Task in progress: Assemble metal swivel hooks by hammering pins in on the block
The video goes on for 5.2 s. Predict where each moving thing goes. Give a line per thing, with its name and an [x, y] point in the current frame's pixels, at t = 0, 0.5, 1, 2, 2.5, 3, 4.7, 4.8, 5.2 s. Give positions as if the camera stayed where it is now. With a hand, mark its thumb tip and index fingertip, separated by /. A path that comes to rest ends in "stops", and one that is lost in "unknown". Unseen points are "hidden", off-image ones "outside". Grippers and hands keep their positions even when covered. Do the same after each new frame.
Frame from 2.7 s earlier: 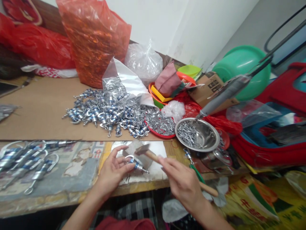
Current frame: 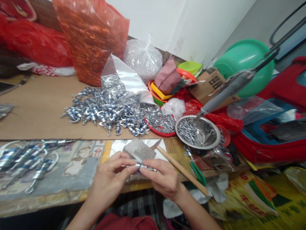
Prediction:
wooden-handled hammer: [180, 168] [180, 168] [180, 168] [180, 168] [180, 168] [180, 168] [170, 164] [170, 164] [168, 161]
silver swivel hook with blue bands: [141, 166] [138, 165] [136, 163] [134, 161] [134, 160] [135, 162] hidden hidden hidden
left hand: [136, 166]/[139, 167] [139, 168]/[134, 152] [138, 162]/[128, 147] [136, 164]/[127, 146] [135, 164]/[135, 153] [136, 164]/[138, 156] [34, 130]/[15, 125] [34, 130]/[15, 125] [96, 118]/[88, 111]
right hand: [150, 173]/[139, 172] [141, 169]/[140, 164] [163, 129]/[158, 127] [139, 158]/[135, 161] [137, 165]/[140, 167] [146, 173]/[140, 168] [164, 160]/[162, 153] stops

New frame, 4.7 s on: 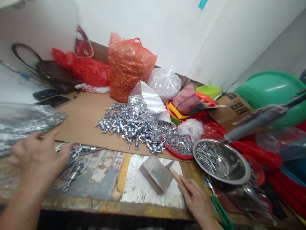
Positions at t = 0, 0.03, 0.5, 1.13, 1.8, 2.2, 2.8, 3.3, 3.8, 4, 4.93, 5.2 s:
wooden-handled hammer: [189, 192] [189, 192] [188, 188] [194, 187] [203, 195] stops
silver swivel hook with blue bands: hidden hidden [116, 129] [130, 154] [158, 165] [152, 170] [153, 173] [156, 178] [157, 179] [157, 181] [156, 184] [156, 184]
left hand: [83, 136]/[72, 129] [83, 136]/[72, 129] [122, 131]/[116, 124] [141, 157]/[133, 146] [153, 171]/[158, 168] [154, 172]/[154, 152] [154, 177]/[155, 162] [155, 180]/[160, 179] [154, 173]/[155, 176] [154, 176]/[156, 179] [159, 183]/[150, 160] [159, 185]/[151, 162]
right hand: [182, 186]/[179, 177] [181, 186]/[179, 177] [180, 185]/[179, 174] [184, 163]/[180, 157] [178, 142]/[177, 139] [162, 172]/[160, 164] [163, 174]/[160, 167] [161, 178]/[157, 171] [166, 189]/[158, 182] [166, 187]/[158, 178] [181, 148]/[176, 145] [183, 146]/[178, 142]

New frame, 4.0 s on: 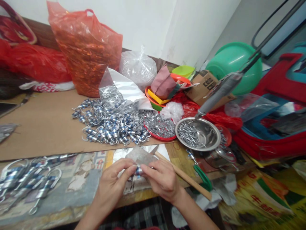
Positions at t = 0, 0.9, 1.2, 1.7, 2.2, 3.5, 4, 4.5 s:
wooden-handled hammer: [180, 172] [180, 172] [180, 172] [180, 172] [180, 172] [185, 183] [180, 168] [180, 168]
left hand: [135, 166]/[138, 169] [141, 172]/[132, 152] [141, 173]/[134, 153] [139, 174]/[132, 151] [139, 174]/[133, 150] [141, 174]/[132, 150] [139, 172]/[142, 170] [139, 171]/[142, 165]
right hand: [149, 172]/[139, 167] [163, 132]/[159, 130] [165, 130]/[161, 127] [147, 164]/[143, 167] [148, 173]/[135, 171] [170, 174]/[162, 159] [162, 133]/[161, 132] [158, 136]/[154, 136]

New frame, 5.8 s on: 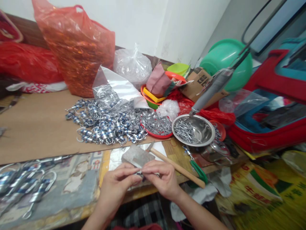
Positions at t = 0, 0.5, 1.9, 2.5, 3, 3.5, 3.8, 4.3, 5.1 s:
wooden-handled hammer: [176, 166] [176, 166] [176, 166] [176, 166] [176, 166] [176, 166] [176, 166] [176, 166] [178, 179]
left hand: [141, 175]/[142, 172] [137, 173]/[138, 173] [139, 170]/[130, 154] [138, 167]/[127, 152] [138, 170]/[134, 157] [137, 170]/[137, 160] [138, 170]/[130, 152] [138, 170]/[126, 151] [138, 170]/[125, 150]
right hand: [145, 174]/[140, 173] [153, 183]/[142, 181] [150, 152]/[148, 152] [160, 129]/[157, 128] [144, 162]/[143, 163] [137, 164]/[130, 164] [140, 162]/[136, 164] [137, 161]/[135, 159] [169, 176]/[156, 163]

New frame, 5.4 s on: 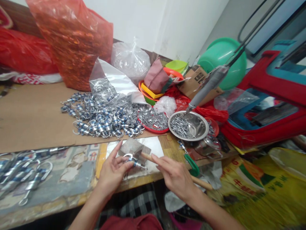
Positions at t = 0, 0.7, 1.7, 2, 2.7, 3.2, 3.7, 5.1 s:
wooden-handled hammer: [173, 169] [166, 155] stops
left hand: [135, 161]/[121, 143] [135, 162]/[136, 162] [132, 160]/[137, 156] [134, 162]/[140, 159] [133, 162]/[136, 163] [134, 163]/[136, 166] [136, 161]/[128, 149] [133, 158]/[122, 150]
right hand: [164, 166]/[152, 154] [157, 129]/[154, 128] [138, 157]/[134, 157] [141, 159]/[136, 160] [141, 170]/[139, 160] [147, 169]/[138, 169] [157, 133]/[152, 131] [133, 157]/[127, 148]

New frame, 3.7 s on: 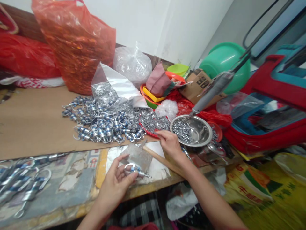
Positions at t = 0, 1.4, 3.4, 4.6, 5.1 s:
wooden-handled hammer: [168, 164] [168, 164] [168, 165] [174, 166] [174, 166]
left hand: [137, 170]/[130, 156] [134, 167]/[123, 158] [67, 143]/[69, 138] [134, 166]/[134, 152] [134, 165]/[136, 157]
right hand: [158, 139]/[154, 137] [134, 165]/[128, 156] [162, 157]/[159, 153] [141, 154]/[136, 157] [138, 158]/[133, 162]

